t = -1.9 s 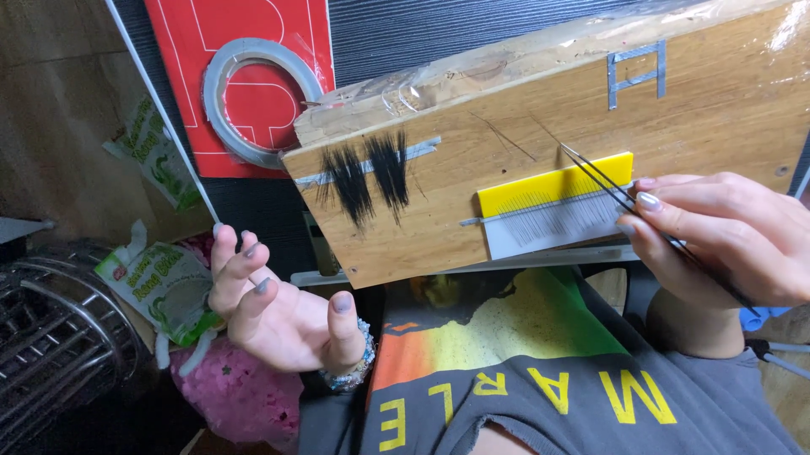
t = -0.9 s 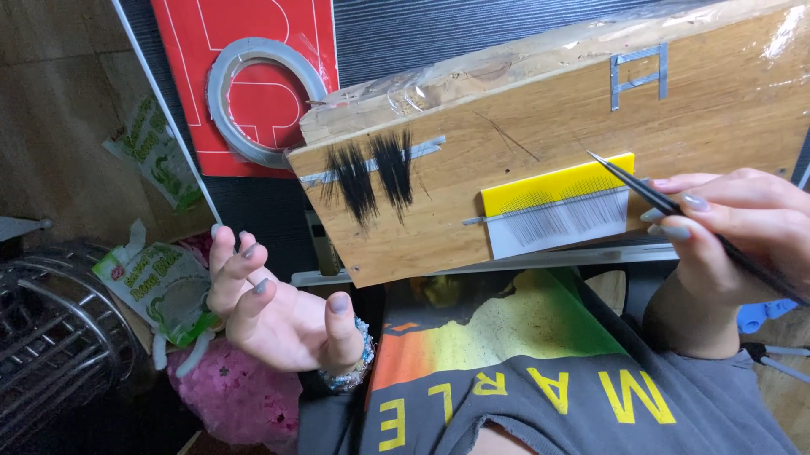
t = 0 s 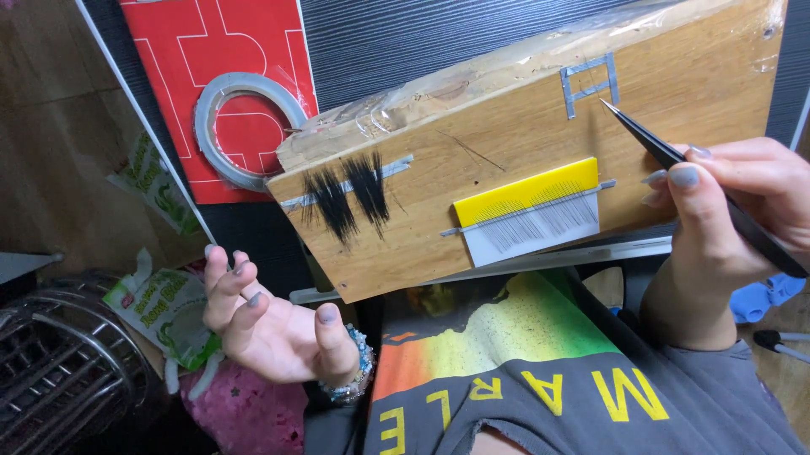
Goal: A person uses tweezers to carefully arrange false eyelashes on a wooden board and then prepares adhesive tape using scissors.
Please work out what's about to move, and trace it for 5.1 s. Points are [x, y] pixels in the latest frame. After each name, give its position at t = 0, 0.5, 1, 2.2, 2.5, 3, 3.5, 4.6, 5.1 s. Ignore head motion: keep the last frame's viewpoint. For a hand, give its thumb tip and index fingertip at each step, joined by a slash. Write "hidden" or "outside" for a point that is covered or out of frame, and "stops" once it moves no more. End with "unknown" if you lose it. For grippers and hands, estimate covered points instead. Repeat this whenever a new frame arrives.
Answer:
black pointed tweezers: [702, 187] [707, 202] [719, 242] [675, 291] [674, 290] [675, 290] [676, 291] [695, 292] [699, 279]
left hand: [319, 310]/[265, 300] [320, 310]/[266, 299] [329, 311]/[276, 302] [423, 304]/[387, 297] [420, 302]/[385, 296] [420, 302]/[385, 295] [421, 301]/[386, 294] stops
right hand: [685, 159]/[701, 169] [682, 170]/[696, 182] [707, 221]/[725, 225] [655, 289]/[666, 275] [653, 288]/[663, 275] [654, 291]/[664, 277] [653, 291]/[664, 278] [687, 285]/[679, 294] [700, 272]/[693, 280]

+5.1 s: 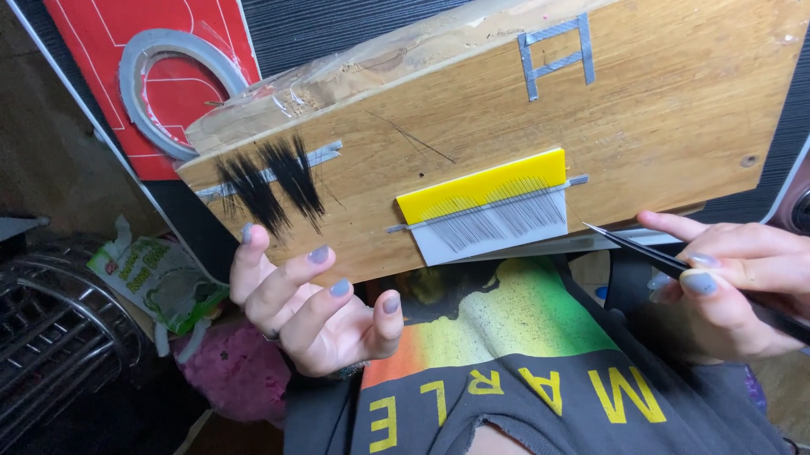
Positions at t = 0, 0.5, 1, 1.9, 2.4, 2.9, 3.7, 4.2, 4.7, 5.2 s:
black pointed tweezers: [700, 282] [698, 283] [696, 282] [690, 281] [691, 282] [699, 280] [523, 366] [470, 323] [560, 271] hidden
silver tape roll in clear wrap: [185, 95] [185, 95] [185, 95] [185, 95] [185, 95] [185, 95] [185, 95] [179, 87] [161, 94] [124, 63]
left hand: [381, 295]/[341, 294] [381, 297]/[340, 295] [383, 299]/[345, 299] [487, 301]/[473, 250] [578, 324]/[560, 199] [542, 364]/[503, 219] [267, 354]/[281, 327] [225, 153]/[171, 133] [225, 153]/[141, 113] [139, 129]/[90, 101]
right hand: [703, 275]/[693, 282] [696, 274]/[685, 278] [693, 268]/[670, 278] [681, 269]/[671, 268] [676, 266]/[672, 270] [677, 266]/[695, 256] [529, 378]/[516, 365] [456, 338]/[454, 322] [533, 266]/[541, 253] [516, 210]/[500, 211]

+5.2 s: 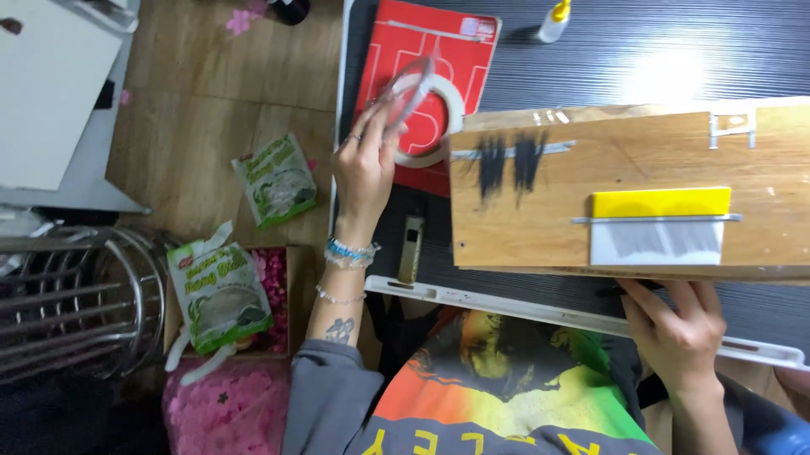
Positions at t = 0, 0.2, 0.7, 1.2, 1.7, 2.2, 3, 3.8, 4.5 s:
silver tape roll in clear wrap: [411, 94] [369, 95] [446, 308] [597, 415] [576, 376] [556, 392] [561, 427] [608, 429] [583, 428]
left hand: [396, 129]/[391, 101] [357, 134]/[355, 118] [386, 346]/[431, 316] outside/[574, 424] [546, 451]/[491, 364] [551, 434]/[511, 383] [528, 440]/[512, 425] [584, 408]/[577, 391] [547, 389]/[541, 387]
right hand: [633, 283]/[621, 279] [626, 277]/[616, 274] [622, 358]/[612, 355] outside [642, 388]/[626, 403] outside/[685, 449] outside [647, 434]/[626, 412] [627, 435]/[612, 415]

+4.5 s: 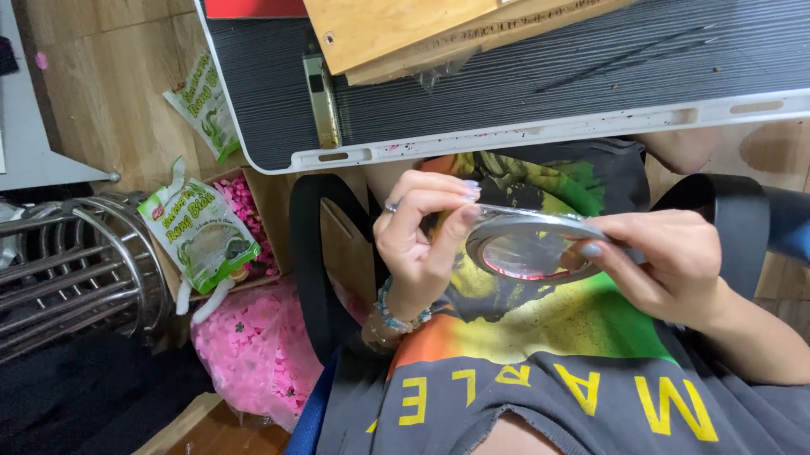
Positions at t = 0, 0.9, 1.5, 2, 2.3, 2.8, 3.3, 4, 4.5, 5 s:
silver tape roll in clear wrap: [535, 245] [560, 207] [535, 232] [507, 217] [507, 220] [523, 219] [500, 206] [515, 209] [603, 190] [627, 185]
left hand: [472, 204]/[471, 208] [507, 262]/[491, 239] [492, 223]/[498, 246] [423, 221]/[442, 231] [429, 225]/[453, 232] [461, 239]/[470, 252] [463, 248]/[481, 253] [483, 263]/[513, 245] [490, 244]/[502, 265] [520, 307]/[509, 260]
right hand: [593, 244]/[578, 229] [619, 183]/[594, 180] [565, 191]/[540, 201] [583, 269]/[579, 164] [579, 283]/[594, 242] [583, 267]/[594, 263] [583, 239]/[590, 227] [609, 222]/[604, 217] [722, 175]/[709, 171] [709, 193]/[699, 188]

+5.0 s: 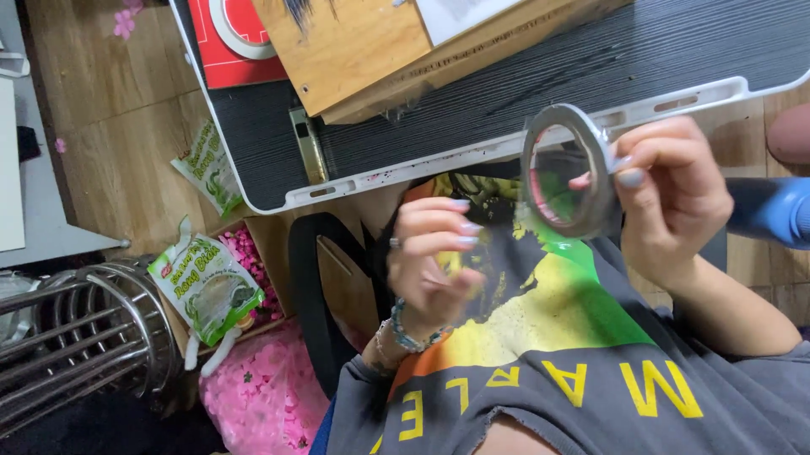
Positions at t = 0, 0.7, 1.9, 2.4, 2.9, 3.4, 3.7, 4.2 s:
silver tape roll in clear wrap: [567, 172] [527, 196] [519, 244] [461, 194] [477, 213] [462, 210] [458, 224] [466, 211]
left hand: [480, 279]/[469, 243] [519, 224]/[523, 227] [539, 252]/[536, 237] [443, 219]/[423, 194] [383, 197]/[349, 176] [350, 231]/[288, 235] [340, 246]/[280, 244] [411, 252]/[381, 239]
right hand: [632, 167]/[627, 166] [617, 158]/[610, 160] [543, 248]/[553, 237] [505, 225]/[510, 163] [511, 216]/[511, 212] [499, 219]/[491, 213] [483, 232]/[483, 222] [479, 216]/[489, 211]

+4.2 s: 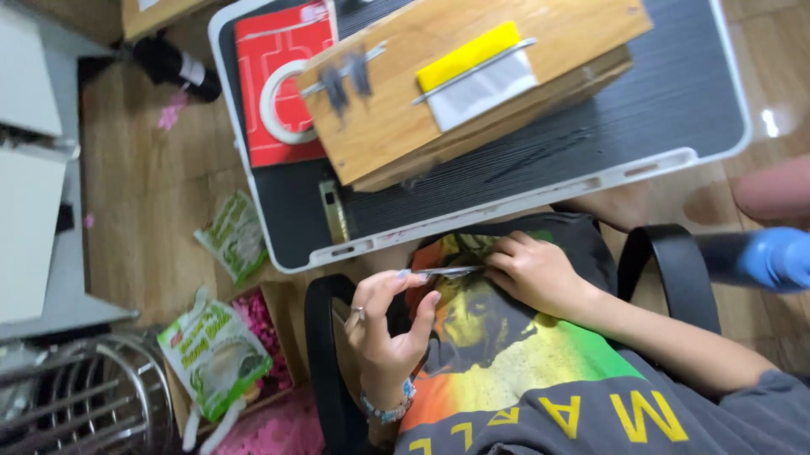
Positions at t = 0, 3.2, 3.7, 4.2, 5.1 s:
silver tape roll in clear wrap: [473, 264] [409, 196] [409, 196] [409, 196] [387, 202]
left hand: [431, 293]/[406, 280] [379, 232]/[347, 226] [376, 242]/[326, 228] [375, 266]/[318, 247] [369, 271]/[328, 254]

